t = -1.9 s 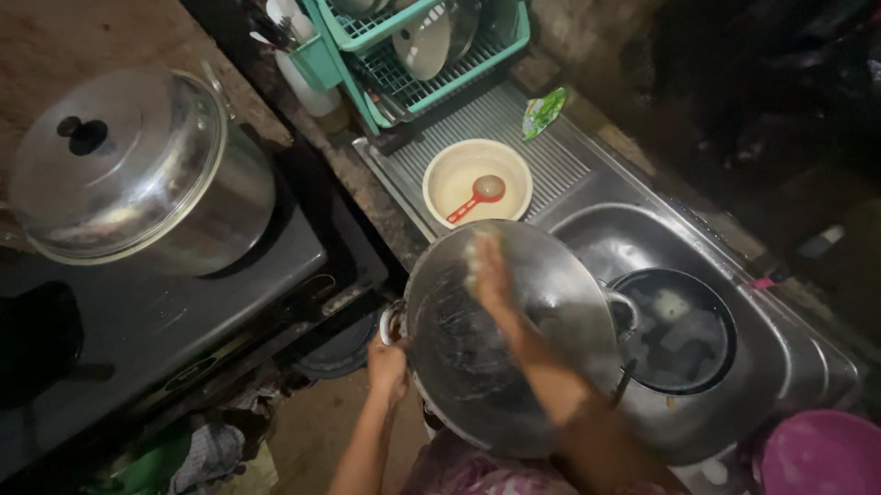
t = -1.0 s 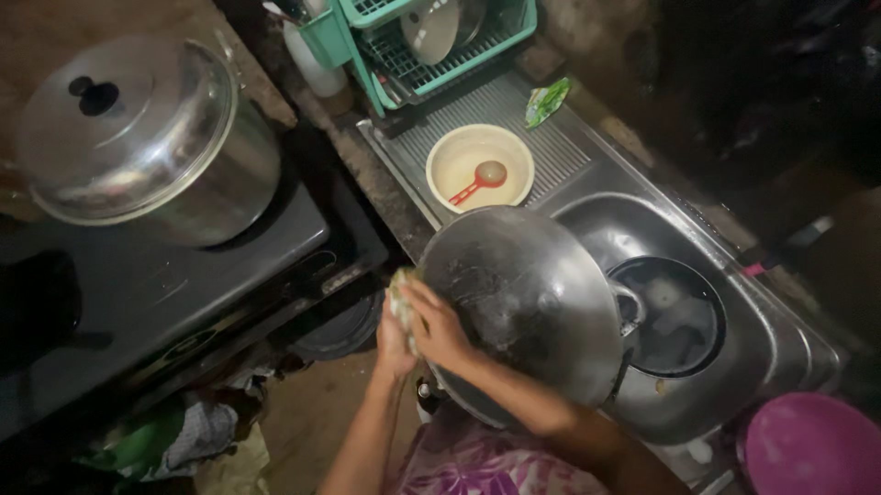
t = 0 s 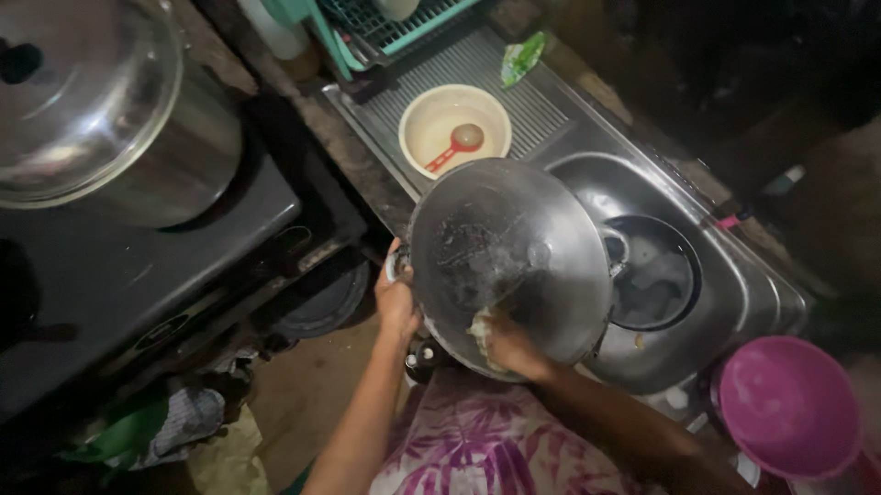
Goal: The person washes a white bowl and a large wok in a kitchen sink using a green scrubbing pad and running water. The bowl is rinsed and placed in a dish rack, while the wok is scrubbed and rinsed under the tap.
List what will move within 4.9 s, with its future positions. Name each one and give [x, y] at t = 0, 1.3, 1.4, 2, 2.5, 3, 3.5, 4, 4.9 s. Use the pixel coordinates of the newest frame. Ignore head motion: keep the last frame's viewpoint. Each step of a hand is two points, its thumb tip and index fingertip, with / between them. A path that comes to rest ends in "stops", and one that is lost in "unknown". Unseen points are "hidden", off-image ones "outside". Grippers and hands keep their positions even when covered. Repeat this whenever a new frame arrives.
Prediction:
large metal wok: [511, 268] [504, 273] [505, 274] [501, 284] [498, 281] [499, 280] [501, 278] [507, 283] [485, 280]
green scrubbing pad: [485, 334] [555, 263] [491, 286] [527, 206] [557, 251] [592, 244] [568, 303] [448, 240] [555, 252]
left hand: [411, 266]/[401, 239] [411, 287]/[399, 242] [414, 287]/[402, 242] [407, 302]/[397, 258] [404, 295]/[396, 250] [405, 289]/[393, 247] [404, 286]/[393, 245] [405, 293]/[398, 254] [386, 286]/[374, 247]
right hand: [469, 328]/[462, 321] [533, 268]/[537, 263] [489, 284]/[489, 285] [513, 206]/[527, 184] [553, 266]/[551, 251] [584, 263]/[581, 239] [556, 313]/[558, 294] [452, 263]/[455, 231] [516, 265]/[532, 243]

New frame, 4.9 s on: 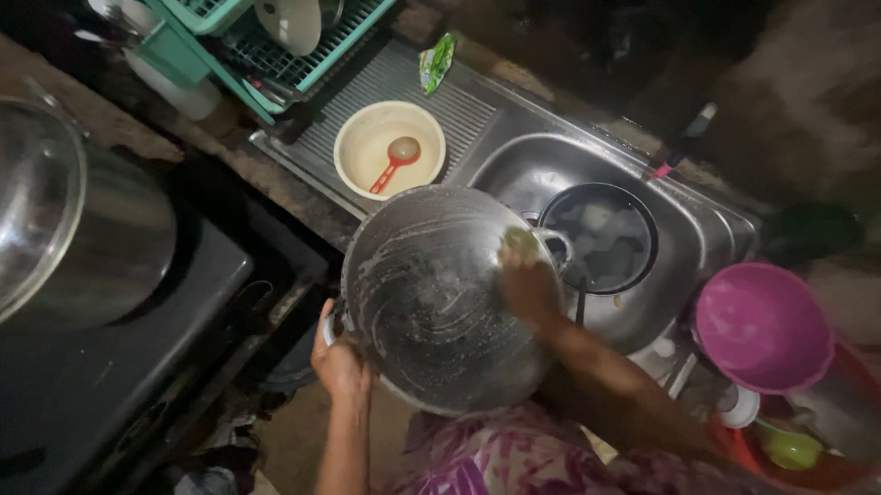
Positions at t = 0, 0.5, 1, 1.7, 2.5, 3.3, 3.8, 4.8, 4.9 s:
large metal wok: [452, 300] [463, 311] [483, 339] [501, 267] [476, 268] [478, 272] [491, 291] [486, 278] [487, 279]
green scrubbing pad: [518, 249] [415, 372] [481, 310] [465, 260] [475, 188] [534, 120] [520, 150] [507, 182] [537, 165]
left hand: [354, 335]/[331, 298] [356, 313]/[337, 285] [451, 336]/[424, 311] [448, 262]/[434, 251] [396, 266]/[392, 267] [392, 284]/[387, 297] [435, 291]/[431, 285] [408, 264]/[413, 270] [404, 267]/[409, 272]
right hand: [483, 272]/[493, 245] [425, 412]/[404, 360] [488, 333]/[461, 307] [452, 299]/[456, 255] [466, 180]/[469, 159] [516, 98]/[513, 78] [490, 131]/[494, 113] [498, 151]/[503, 133] [524, 123]/[526, 113]

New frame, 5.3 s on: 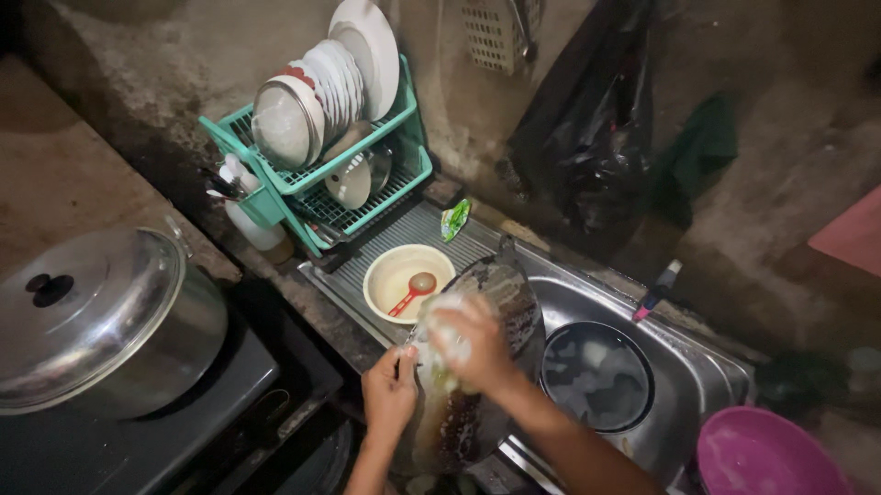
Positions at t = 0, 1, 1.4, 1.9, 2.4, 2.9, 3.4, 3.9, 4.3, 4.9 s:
large metal wok: [474, 363] [459, 368] [455, 369] [473, 389] [472, 375] [453, 361] [442, 369] [430, 398] [427, 385] [469, 352]
green scrubbing pad: [443, 344] [501, 283] [541, 316] [484, 306] [457, 324] [420, 314] [513, 307] [427, 380] [485, 375] [508, 351]
left hand: [410, 349]/[413, 355] [388, 361]/[395, 371] [373, 380]/[378, 392] [368, 370]/[409, 392] [418, 406]/[424, 370] [402, 332]/[397, 334] [355, 336]/[359, 345] [347, 346]/[350, 362] [348, 344]/[353, 359] [454, 349]/[441, 351]
right hand: [441, 324]/[441, 312] [498, 265]/[499, 254] [530, 276]/[527, 275] [460, 308]/[454, 276] [427, 333]/[426, 301] [396, 301]/[395, 286] [503, 288]/[501, 301] [421, 378]/[419, 356] [490, 354]/[499, 346] [531, 311]/[532, 296]

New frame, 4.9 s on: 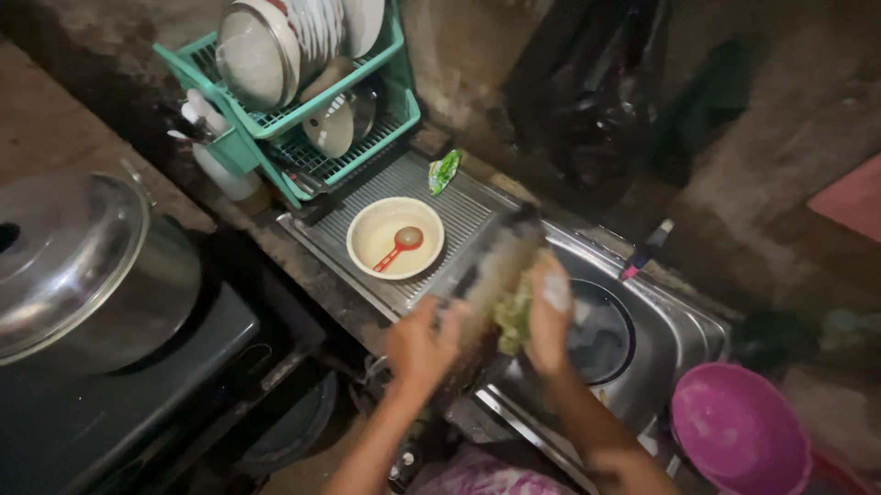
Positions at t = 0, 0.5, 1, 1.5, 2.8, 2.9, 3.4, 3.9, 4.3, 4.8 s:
large metal wok: [475, 313] [477, 325] [476, 337] [473, 328] [471, 313] stops
green scrubbing pad: [516, 313] [551, 349] [565, 365] [558, 367] [719, 405] [719, 409] [729, 405] stops
black-handled saucepan: [589, 331] [589, 331] [589, 331] [589, 331] [589, 331] [589, 331] [589, 331] [589, 331] [589, 331] [612, 349]
left hand: [457, 310]/[443, 311] [515, 372]/[502, 373] [511, 409]/[516, 400] [504, 411]/[503, 408] [598, 397]/[587, 371] [599, 390]/[591, 364] [568, 367]/[553, 324] [535, 430]/[519, 385] [541, 481]/[537, 440] [579, 461]/[576, 427]
right hand: [537, 269]/[538, 252] [566, 320]/[562, 315] [565, 351]/[567, 347] [556, 364]/[556, 354] [749, 413]/[739, 403] [706, 395]/[714, 388] [580, 383]/[603, 353] [538, 438]/[564, 411] [541, 455]/[558, 429] [605, 420]/[623, 408]

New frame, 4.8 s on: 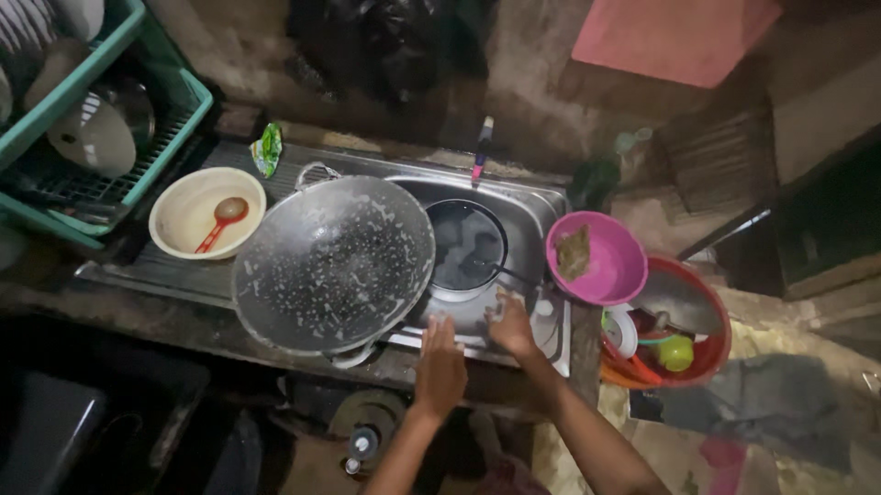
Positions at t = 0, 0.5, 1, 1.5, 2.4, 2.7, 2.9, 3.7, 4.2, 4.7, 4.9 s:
left hand: [459, 345]/[449, 319] [466, 297]/[468, 285] [456, 283]/[459, 279] [452, 287]/[449, 280] [467, 301]/[451, 279] [467, 333]/[461, 325] [467, 336]/[464, 332] [473, 366]/[476, 345] [547, 353]/[533, 318] [700, 381]/[685, 338] [738, 395]/[726, 352]
right hand: [485, 311]/[497, 296] [479, 276]/[476, 276] [459, 277]/[466, 272] [466, 281]/[470, 278] [465, 302]/[471, 283] [464, 332]/[467, 329] [473, 328]/[476, 324] [479, 359]/[481, 333] [549, 355]/[567, 322] [707, 378]/[738, 341] [740, 393]/[778, 359]

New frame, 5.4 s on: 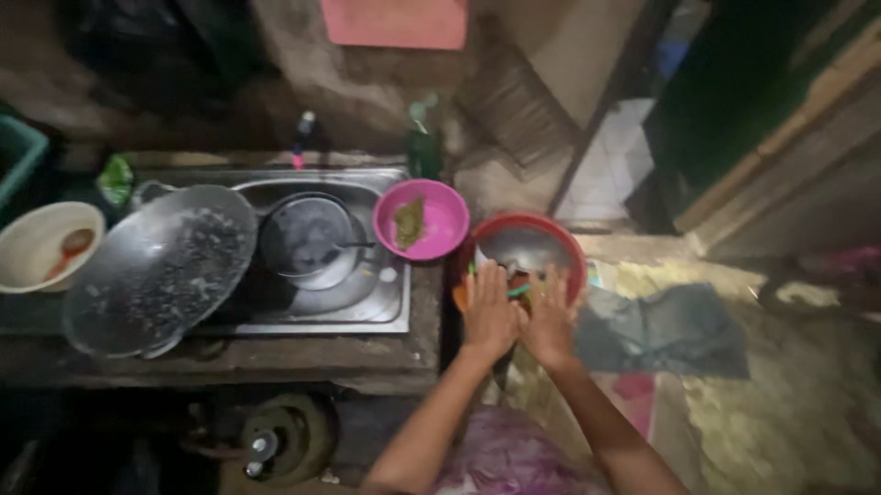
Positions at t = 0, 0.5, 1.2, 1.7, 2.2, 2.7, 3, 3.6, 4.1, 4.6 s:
small metal pan with loop handle: [523, 249] [523, 249] [523, 249] [523, 249] [523, 249] [523, 249] [557, 244] [545, 247] stops
pinkish-white bowl: hidden hidden [608, 265] [608, 265] [608, 265] [611, 262] [612, 255] [625, 261] [617, 250] [611, 324]
left hand: [516, 305]/[497, 267] [567, 304]/[549, 270] [617, 322]/[622, 324] [588, 305]/[594, 305] [575, 292]/[578, 287] [586, 279]/[584, 272] [586, 267]/[581, 262] [579, 282]/[571, 276] [559, 280]/[559, 282] [549, 347]/[520, 333]
right hand: [515, 306]/[535, 272] [572, 316]/[588, 279] [633, 311]/[627, 304] [604, 290]/[602, 288] [584, 283]/[589, 282] [592, 276]/[593, 283] [603, 298]/[605, 299] [629, 299]/[627, 305] [618, 281]/[608, 283] [605, 324]/[592, 322]

